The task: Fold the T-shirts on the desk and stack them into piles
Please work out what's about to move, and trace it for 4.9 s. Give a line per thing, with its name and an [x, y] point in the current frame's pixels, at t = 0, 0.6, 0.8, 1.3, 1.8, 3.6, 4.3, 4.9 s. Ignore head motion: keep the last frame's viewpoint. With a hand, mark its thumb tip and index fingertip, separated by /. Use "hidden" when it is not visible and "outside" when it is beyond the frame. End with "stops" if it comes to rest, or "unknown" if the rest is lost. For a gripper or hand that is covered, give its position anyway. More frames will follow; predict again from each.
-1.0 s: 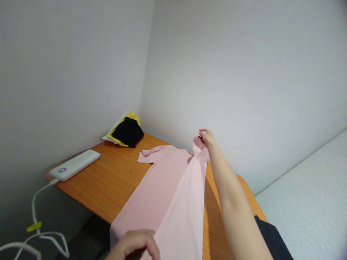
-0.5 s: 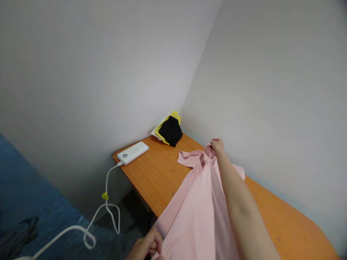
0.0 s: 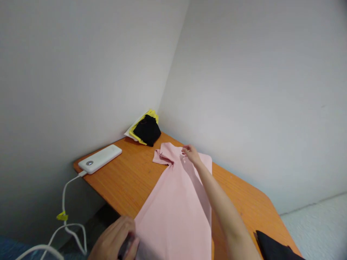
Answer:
pink T-shirt: [178, 206] [177, 195] [175, 197] [176, 199] [185, 213] outside [183, 192] outside
left hand: [141, 224]/[140, 227] [165, 150]/[161, 149] [162, 144]/[159, 142] [166, 145]/[164, 143] [191, 162]/[190, 160] unknown

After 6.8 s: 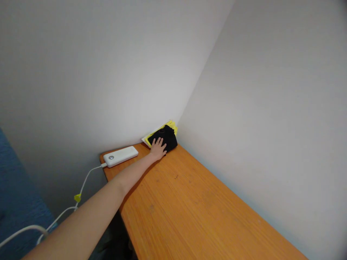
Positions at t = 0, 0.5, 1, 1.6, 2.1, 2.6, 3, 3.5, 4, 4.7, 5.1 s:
black T-shirt with heart print: [164, 139] [164, 137] [190, 204] [185, 233] [192, 248] outside [183, 249] [184, 222] [187, 218] [183, 209] [175, 206]
left hand: [167, 152]/[166, 144] [174, 145]/[172, 140] [178, 222]/[187, 213] [185, 259]/[187, 243] [167, 207]/[169, 194] [163, 143]/[165, 129] [186, 186]/[188, 179] [187, 188]/[190, 178] outside [173, 220]/[163, 231] [150, 209]/[150, 211]

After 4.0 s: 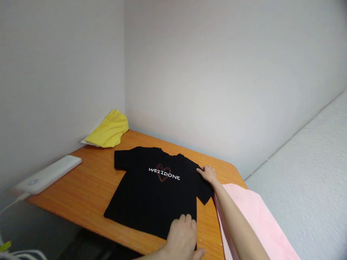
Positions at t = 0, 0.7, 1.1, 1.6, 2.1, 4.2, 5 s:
black T-shirt with heart print: [160, 189] [149, 186] [143, 188] [143, 192] [142, 192] [150, 216] [231, 224]
left hand: [205, 253]/[193, 232] [137, 202]/[130, 217] [115, 207]/[117, 208] [109, 164]/[106, 171] unknown
right hand: [198, 169]/[202, 173] [160, 141]/[162, 143] [147, 151]/[150, 152] [143, 153]/[142, 152] [129, 173]/[145, 160] [170, 239]/[167, 249] [282, 240]/[282, 237]

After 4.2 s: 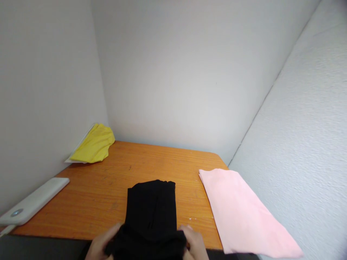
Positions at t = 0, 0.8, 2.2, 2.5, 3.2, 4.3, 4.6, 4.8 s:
black T-shirt with heart print: [151, 220] [218, 198] hidden hidden outside stops
yellow T-shirt: [94, 144] [94, 144] [128, 135] [129, 135] [165, 168] [163, 176] hidden hidden
left hand: [129, 226]/[131, 224] [210, 184]/[201, 181] [137, 146]/[134, 145] [137, 144]/[135, 142] [151, 171]/[153, 175] [130, 143]/[131, 142] unknown
right hand: [174, 231]/[173, 241] [251, 192]/[251, 191] unknown

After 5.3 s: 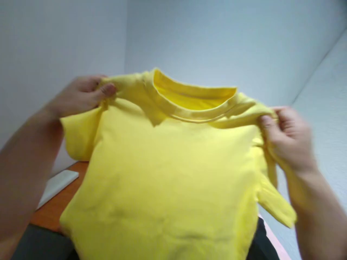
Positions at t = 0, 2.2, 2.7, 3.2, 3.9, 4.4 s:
yellow T-shirt: hidden [111, 251] [77, 256] [94, 247] [102, 226] [100, 233]

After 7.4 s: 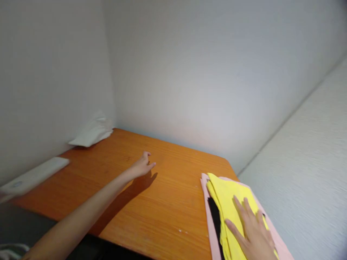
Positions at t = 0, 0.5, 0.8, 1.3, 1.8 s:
white T-shirt: [93, 131] [87, 130] [97, 139] [125, 194] [126, 205]
left hand: [154, 163]/[150, 156] [94, 144]/[93, 141] [109, 157]/[113, 156] [126, 197]/[130, 196] [136, 210]/[134, 221]

